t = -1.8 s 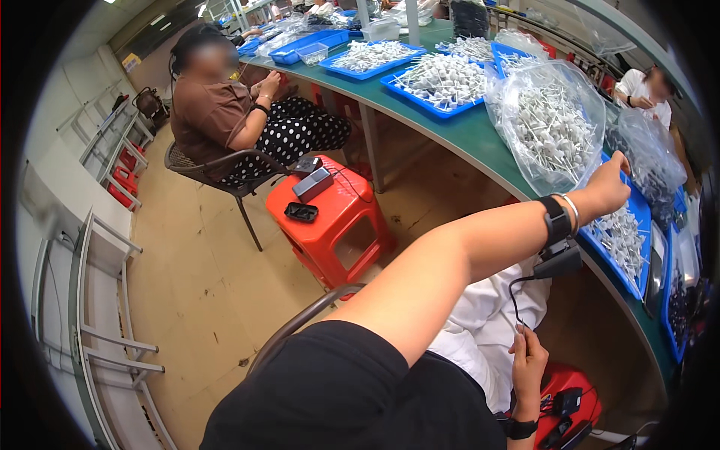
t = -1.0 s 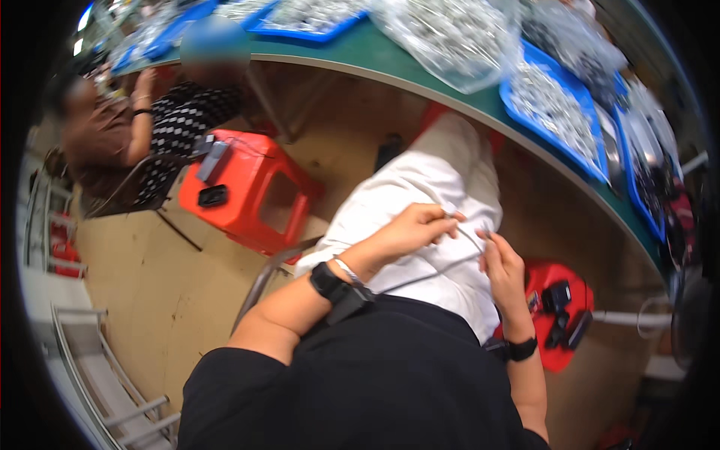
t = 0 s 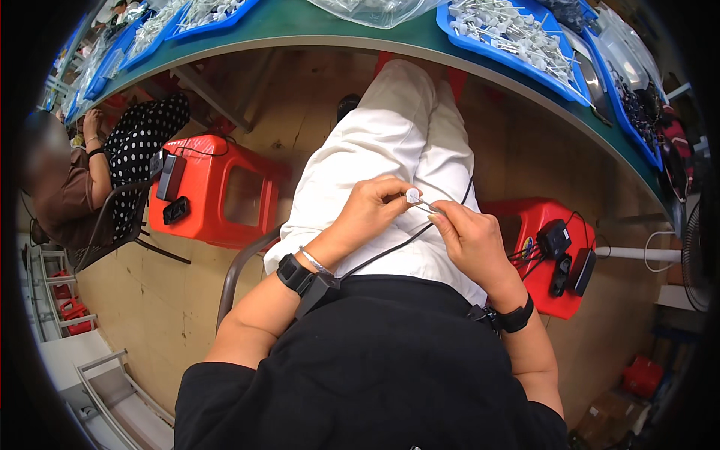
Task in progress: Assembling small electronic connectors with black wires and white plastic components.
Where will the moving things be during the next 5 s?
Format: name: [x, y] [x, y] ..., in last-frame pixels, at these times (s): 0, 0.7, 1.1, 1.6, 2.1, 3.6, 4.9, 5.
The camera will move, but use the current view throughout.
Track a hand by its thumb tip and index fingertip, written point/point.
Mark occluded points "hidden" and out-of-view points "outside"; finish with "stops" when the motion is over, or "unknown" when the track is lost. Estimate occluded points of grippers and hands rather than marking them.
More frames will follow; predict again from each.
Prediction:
metal tweezers: [431, 209] [428, 212] [411, 230] [426, 211] [422, 215] [423, 219] [425, 212] [425, 212]
right hand: [433, 219]/[438, 209] [431, 221]/[436, 211] [421, 237]/[427, 236] [432, 222]/[434, 216] [430, 225]/[428, 224] [426, 223]/[419, 235] [429, 217]/[417, 227] [429, 217]/[417, 227]

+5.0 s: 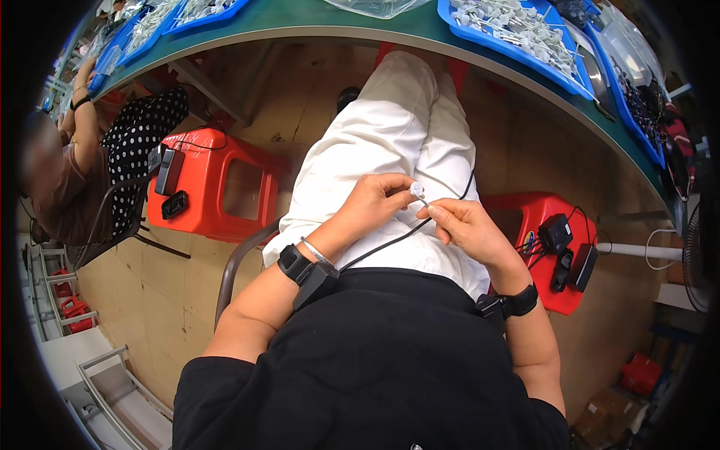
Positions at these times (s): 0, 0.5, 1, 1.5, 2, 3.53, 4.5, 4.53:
right hand: [430, 209]/[418, 220] [430, 206]/[429, 201] [429, 206]/[435, 200] [432, 209]/[439, 197] stops

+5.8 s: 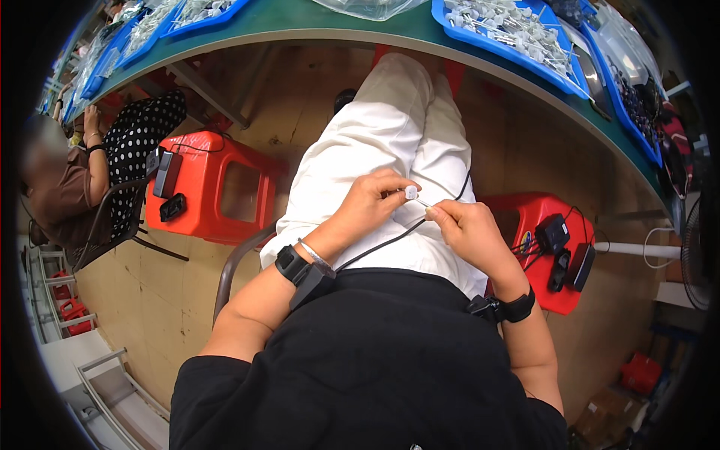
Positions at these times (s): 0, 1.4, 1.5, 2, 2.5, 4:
right hand: [434, 210]/[434, 213] [430, 210]/[422, 230] [430, 210]/[423, 231] [431, 211]/[423, 233] [428, 213]/[426, 234] [429, 213]/[447, 216]

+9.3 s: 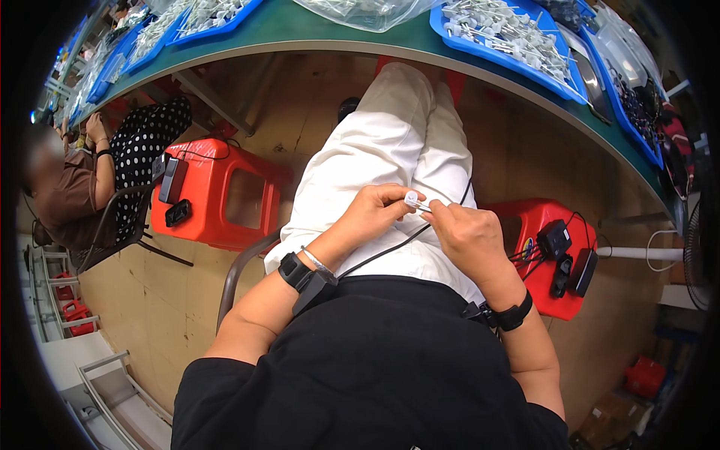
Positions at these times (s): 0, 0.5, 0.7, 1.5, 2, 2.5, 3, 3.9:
metal tweezers: [424, 208] [440, 198] [453, 181] [462, 176] [467, 187] [461, 186] [461, 181] [444, 182]
white plastic stemmed component: hidden hidden hidden hidden hidden hidden outside [399, 143]
left hand: [418, 202]/[426, 200] [418, 197]/[425, 196] [417, 189]/[423, 189] outside [521, 32]/[528, 37] [509, 31]/[510, 34] outside/[517, 3] [406, 154]/[423, 163]
right hand: [429, 218]/[438, 212] [435, 208]/[443, 195] [450, 194]/[452, 187] [460, 187]/[456, 185] [463, 196]/[460, 191] [462, 193]/[460, 188] [462, 189]/[459, 187] [444, 196]/[439, 195]

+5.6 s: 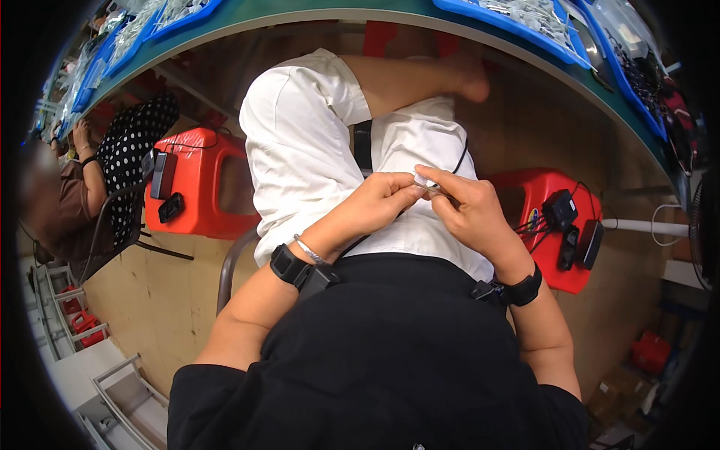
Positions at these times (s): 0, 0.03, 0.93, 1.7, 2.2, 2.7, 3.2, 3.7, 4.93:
metal tweezers: [436, 189] [436, 189] [427, 180] [427, 182] [426, 182] [427, 183] [427, 183] [426, 182] [365, 101]
white plastic stemmed component: [422, 180] [422, 180] [410, 171] [410, 173] [410, 174] [410, 175] [410, 174] [409, 175] [359, 99]
left hand: [421, 191]/[424, 204] [420, 191]/[424, 202] [408, 178]/[416, 168] [408, 178]/[414, 170] [407, 179]/[413, 171] [407, 180]/[414, 171] [407, 179]/[412, 171] [406, 180]/[412, 172] [354, 108]/[366, 93]
right hand: [437, 192]/[421, 168] [438, 191]/[421, 167] [434, 192]/[436, 182] [433, 192]/[435, 182] [432, 192]/[436, 182] [433, 193]/[436, 183] [433, 194]/[436, 184] [433, 195]/[436, 183] [367, 118]/[361, 94]

